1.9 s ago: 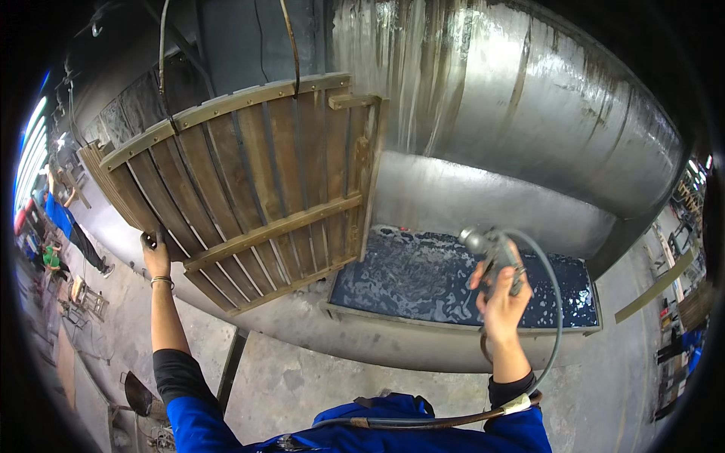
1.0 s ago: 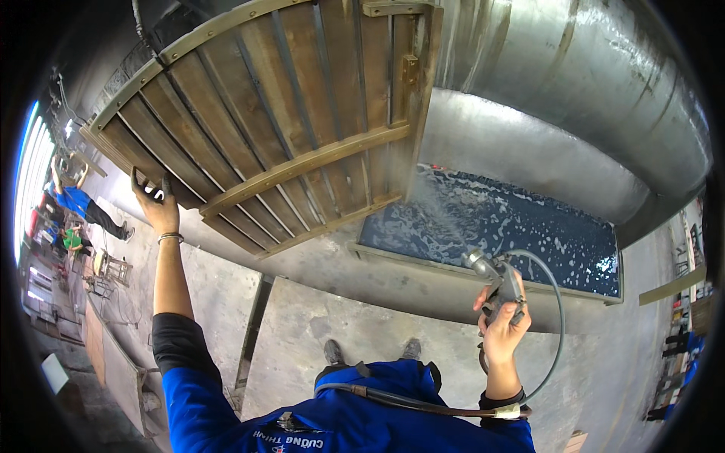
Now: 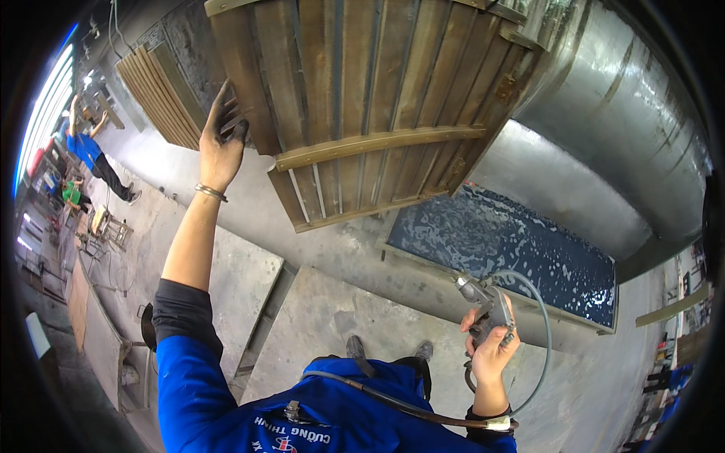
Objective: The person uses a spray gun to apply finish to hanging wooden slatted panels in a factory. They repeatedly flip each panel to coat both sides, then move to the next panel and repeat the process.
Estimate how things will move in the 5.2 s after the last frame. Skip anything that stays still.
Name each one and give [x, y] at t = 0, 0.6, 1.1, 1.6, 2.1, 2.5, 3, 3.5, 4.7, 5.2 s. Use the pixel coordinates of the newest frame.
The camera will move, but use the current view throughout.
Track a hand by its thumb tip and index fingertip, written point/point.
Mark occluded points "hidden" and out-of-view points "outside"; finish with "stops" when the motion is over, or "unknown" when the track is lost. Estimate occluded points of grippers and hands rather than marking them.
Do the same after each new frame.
metal spray gun with hose: [487, 306] [410, 309] [516, 272] [586, 282] [609, 264] [616, 242] [558, 201] hidden [578, 323] [565, 311]
slatted wooden panel: [368, 113] [364, 105] [368, 93] [363, 94] [361, 101] [366, 94] [345, 99] [378, 100] [413, 106] [391, 98]
left hand: [241, 123]/[227, 83] [223, 129]/[231, 92] [219, 138]/[230, 94] [226, 134]/[226, 87] [237, 132]/[206, 92] [229, 125]/[212, 97] [271, 198]/[258, 168] [388, 246]/[351, 195] [447, 183]/[434, 154] [377, 145]/[364, 116]
right hand: [500, 325]/[491, 292] [413, 323]/[414, 295] [526, 382]/[530, 249] [594, 359]/[589, 261] [616, 317]/[608, 243] [615, 268]/[619, 226] [560, 200]/[556, 187] unknown

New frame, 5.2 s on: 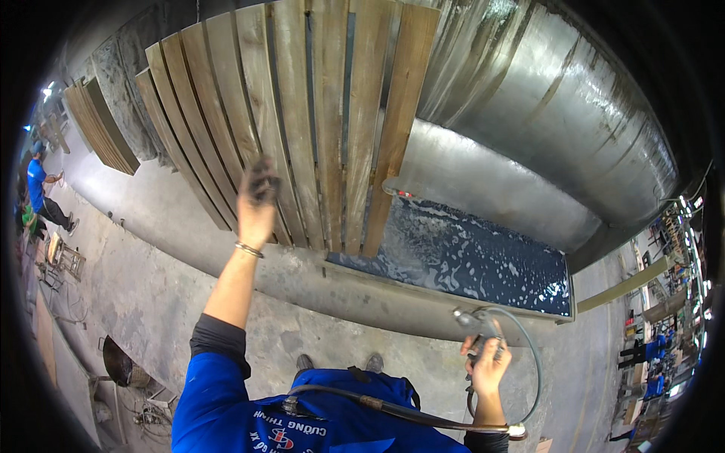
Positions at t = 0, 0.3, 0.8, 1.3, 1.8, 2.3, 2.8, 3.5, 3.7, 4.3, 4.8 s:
metal spray gun with hose: [479, 331] [492, 282] [459, 211] [489, 207] [381, 250] [396, 137] [276, 224] [332, 342] [334, 369] [451, 435] outside
slatted wooden panel: [294, 130] [260, 120] [238, 109] [240, 110] [245, 113] [238, 114] [233, 109] [230, 112] [230, 112] [230, 112] hidden
left hand: [275, 184]/[262, 157] [184, 171]/[156, 163] [154, 168]/[132, 160] [129, 158]/[116, 157] [116, 143]/[127, 144] [116, 133]/[132, 132] [121, 133]/[137, 132] [214, 277]/[219, 284] [256, 310]/[255, 321] [401, 331]/[391, 340] [475, 384]/[472, 388]
right hand: [494, 337]/[488, 319] [511, 307]/[506, 267] [461, 216]/[443, 225] [502, 241]/[480, 201] [376, 255]/[376, 264] [406, 227]/[408, 138] [266, 246]/[285, 218] [331, 342]/[330, 354] [332, 373]/[331, 388] [448, 438]/[432, 443] outside

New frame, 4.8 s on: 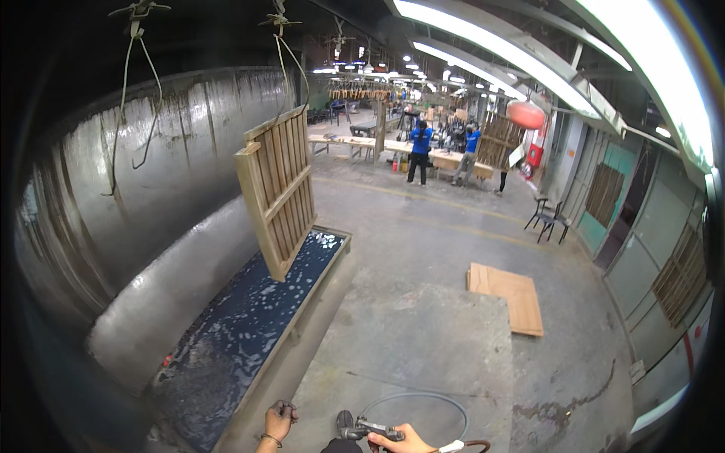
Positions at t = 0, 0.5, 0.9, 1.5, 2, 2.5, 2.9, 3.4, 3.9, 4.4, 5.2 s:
metal spray gun with hose: [370, 430] [392, 362] [402, 322] [398, 295] [412, 262] [421, 256] [418, 256] [422, 254] [425, 249] stops
left hand: [291, 406]/[295, 409] [341, 344]/[342, 345] [336, 316]/[334, 326] [336, 297]/[334, 307] [353, 270]/[358, 277] [364, 282]/[370, 283] [363, 290]/[363, 283] [368, 283]/[370, 279] [370, 279]/[372, 276] [371, 276]/[374, 272] [372, 270]/[376, 268]
right hand: [372, 436]/[374, 447] [403, 359]/[404, 372] [399, 324]/[401, 335] [397, 296]/[400, 306] [412, 259]/[416, 272] [421, 253]/[425, 266] [418, 253]/[423, 266] [422, 251]/[427, 263] [425, 246]/[430, 259] stops

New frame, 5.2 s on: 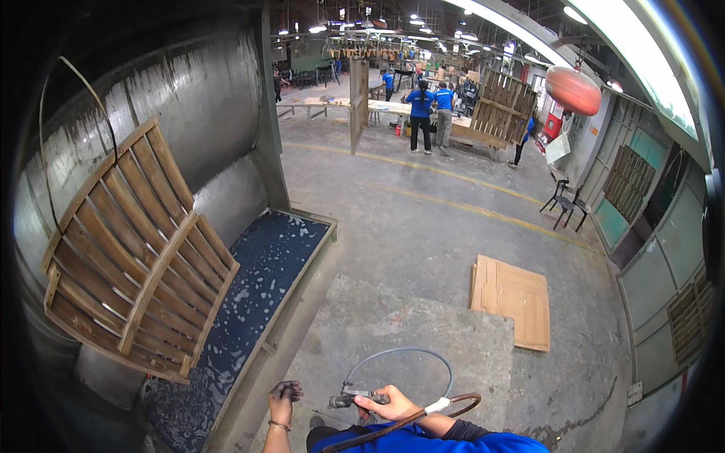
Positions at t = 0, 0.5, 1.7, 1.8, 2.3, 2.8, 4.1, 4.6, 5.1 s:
metal spray gun with hose: [358, 399] [362, 391] [367, 382] [368, 381] [371, 371] [373, 365] [282, 387] [260, 401] [253, 391]
left hand: [290, 388]/[296, 384] [293, 384]/[299, 378] [298, 378]/[304, 373] [299, 376]/[304, 371] [303, 369]/[308, 363] [303, 370]/[307, 365] [225, 405]/[228, 401] [217, 407]/[219, 403] [148, 389]/[136, 386]
right hand: [356, 399]/[365, 414] [359, 392]/[366, 407] [366, 383]/[373, 398] [367, 379]/[373, 395] [371, 370]/[375, 384] [373, 363]/[377, 378] [280, 385]/[299, 400] [256, 401]/[272, 415] [252, 389]/[266, 406]

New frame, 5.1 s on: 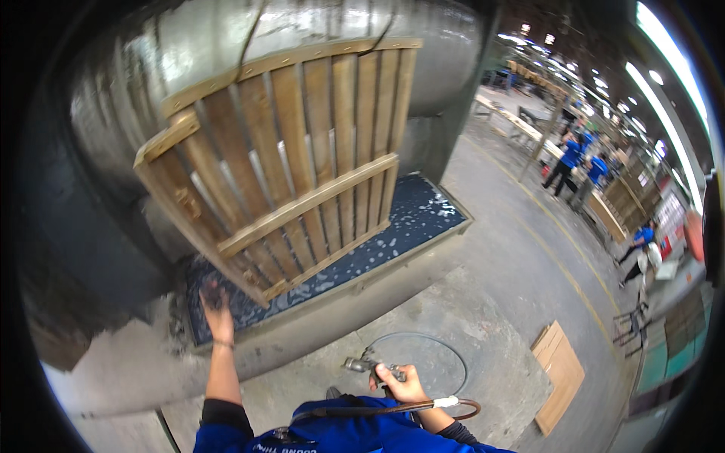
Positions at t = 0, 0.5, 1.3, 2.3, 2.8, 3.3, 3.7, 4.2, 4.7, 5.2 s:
metal spray gun with hose: [374, 367] [401, 359] [447, 394] [531, 393] [530, 362] [561, 345] [568, 356] [586, 353] [556, 350] [553, 357]
slatted wooden panel: [283, 170] [279, 171] [299, 157] [297, 247] [319, 257] [496, 299] [503, 308] [500, 297] [495, 305] [468, 319]
left hand: [225, 294]/[209, 281] [222, 264]/[202, 251] [389, 284]/[343, 256] [367, 336]/[338, 326] [383, 339]/[355, 332] [485, 337]/[475, 340] [548, 306]/[524, 300] [609, 267]/[569, 270] [663, 250]/[644, 238] [572, 309]/[546, 306]
right hand: [377, 366]/[375, 385] [407, 358]/[397, 375] [451, 395]/[434, 408] [529, 396]/[520, 395] [530, 365]/[522, 375] [566, 347]/[554, 353] [584, 347]/[568, 367] [604, 345]/[580, 363] [566, 341]/[553, 357] [561, 348]/[552, 365]

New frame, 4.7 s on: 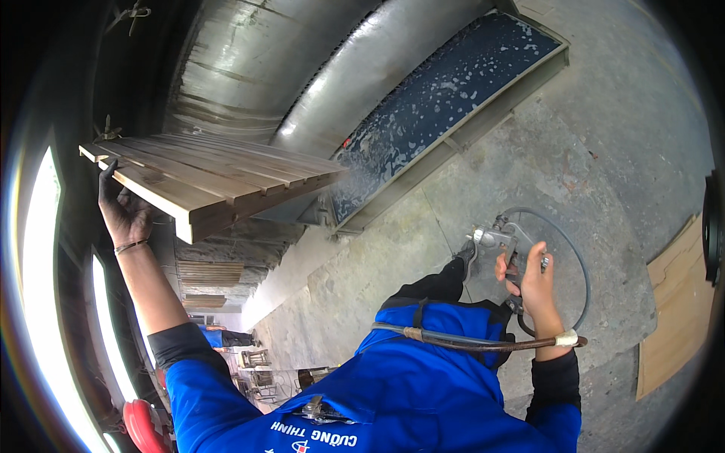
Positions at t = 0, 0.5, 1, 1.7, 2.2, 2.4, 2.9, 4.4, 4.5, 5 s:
metal spray gun with hose: [507, 247] [494, 259] [369, 240] [314, 194] [304, 151] [281, 119] [212, 97] [257, 223] [254, 224] [251, 228]
slatted wooden panel: [210, 176] [227, 181] [229, 179] [224, 176] [223, 160] [223, 157] [215, 161] [212, 181] stops
left hand: [112, 168]/[127, 159] [176, 186]/[187, 181] [235, 189]/[258, 185] [253, 182]/[271, 183] [261, 166]/[277, 166] [265, 165]/[279, 164] [267, 160]/[277, 161] [289, 207]/[291, 211] [286, 205]/[288, 212] [292, 210]/[292, 212]
right hand: [541, 237]/[505, 261] [522, 248]/[493, 276] [361, 251]/[389, 263] [305, 193]/[326, 211] [296, 144]/[314, 157] [272, 112]/[291, 119] [195, 89]/[224, 93] [252, 222]/[260, 236] [248, 222]/[258, 237] [245, 226]/[255, 238]

